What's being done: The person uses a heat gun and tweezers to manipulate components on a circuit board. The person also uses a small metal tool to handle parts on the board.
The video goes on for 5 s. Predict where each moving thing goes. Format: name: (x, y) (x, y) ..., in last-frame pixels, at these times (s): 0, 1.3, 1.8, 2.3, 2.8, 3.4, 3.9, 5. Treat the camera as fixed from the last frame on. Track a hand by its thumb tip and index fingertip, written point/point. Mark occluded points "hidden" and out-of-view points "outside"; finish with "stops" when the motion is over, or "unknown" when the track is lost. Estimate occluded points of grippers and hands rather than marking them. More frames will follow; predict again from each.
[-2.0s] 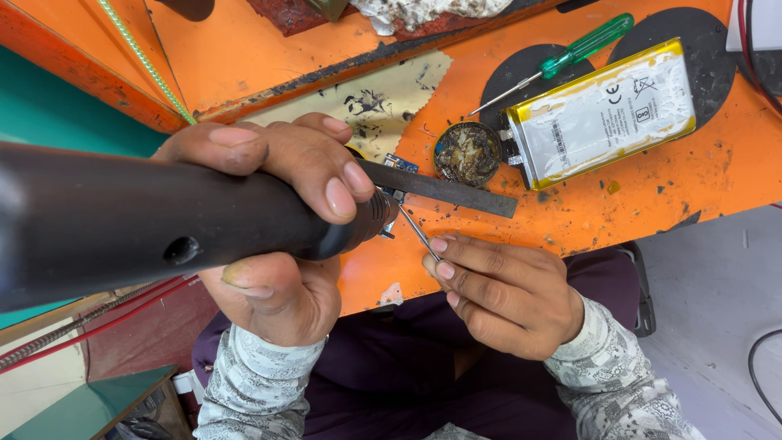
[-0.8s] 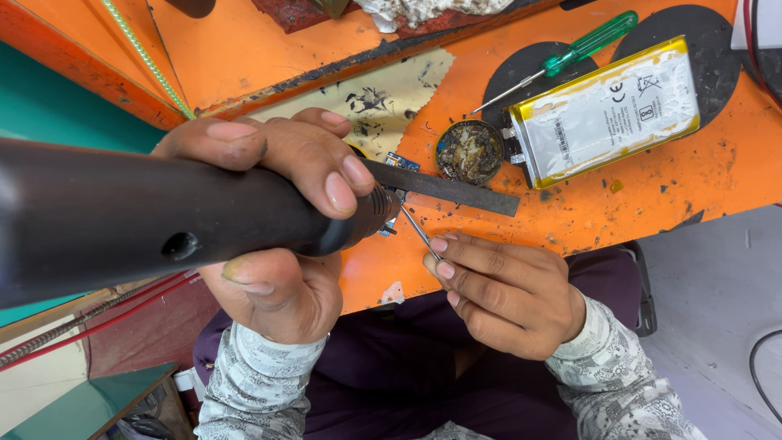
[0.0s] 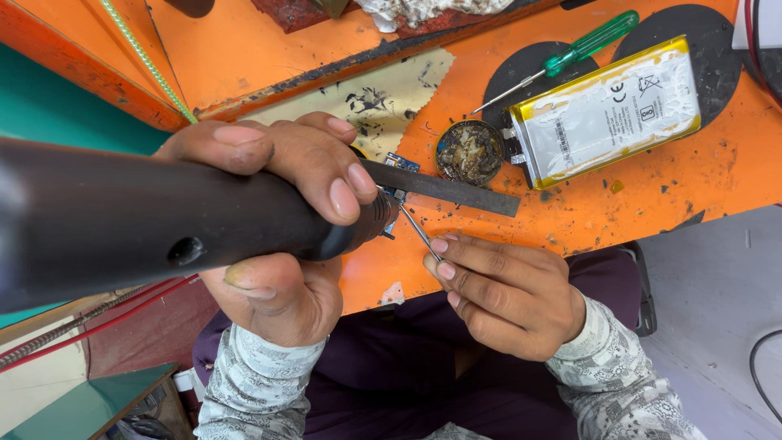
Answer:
left hand: (263, 281)/(250, 143) (257, 280)/(246, 148) (258, 281)/(248, 149) (259, 288)/(243, 144) (258, 287)/(245, 146) (254, 287)/(246, 150) (255, 287)/(243, 146) (254, 280)/(237, 151)

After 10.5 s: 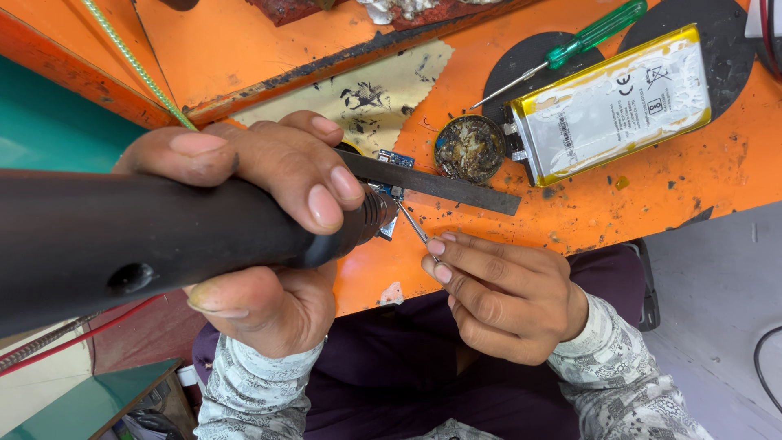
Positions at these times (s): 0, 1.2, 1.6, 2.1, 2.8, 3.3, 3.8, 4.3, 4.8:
right hand: (448, 273)/(470, 292) (447, 275)/(470, 291) (437, 277)/(459, 290) (431, 271)/(459, 291) (433, 267)/(457, 285) (453, 286)/(465, 287) (450, 285)/(468, 292) (451, 275)/(464, 274) (451, 277)/(461, 267)

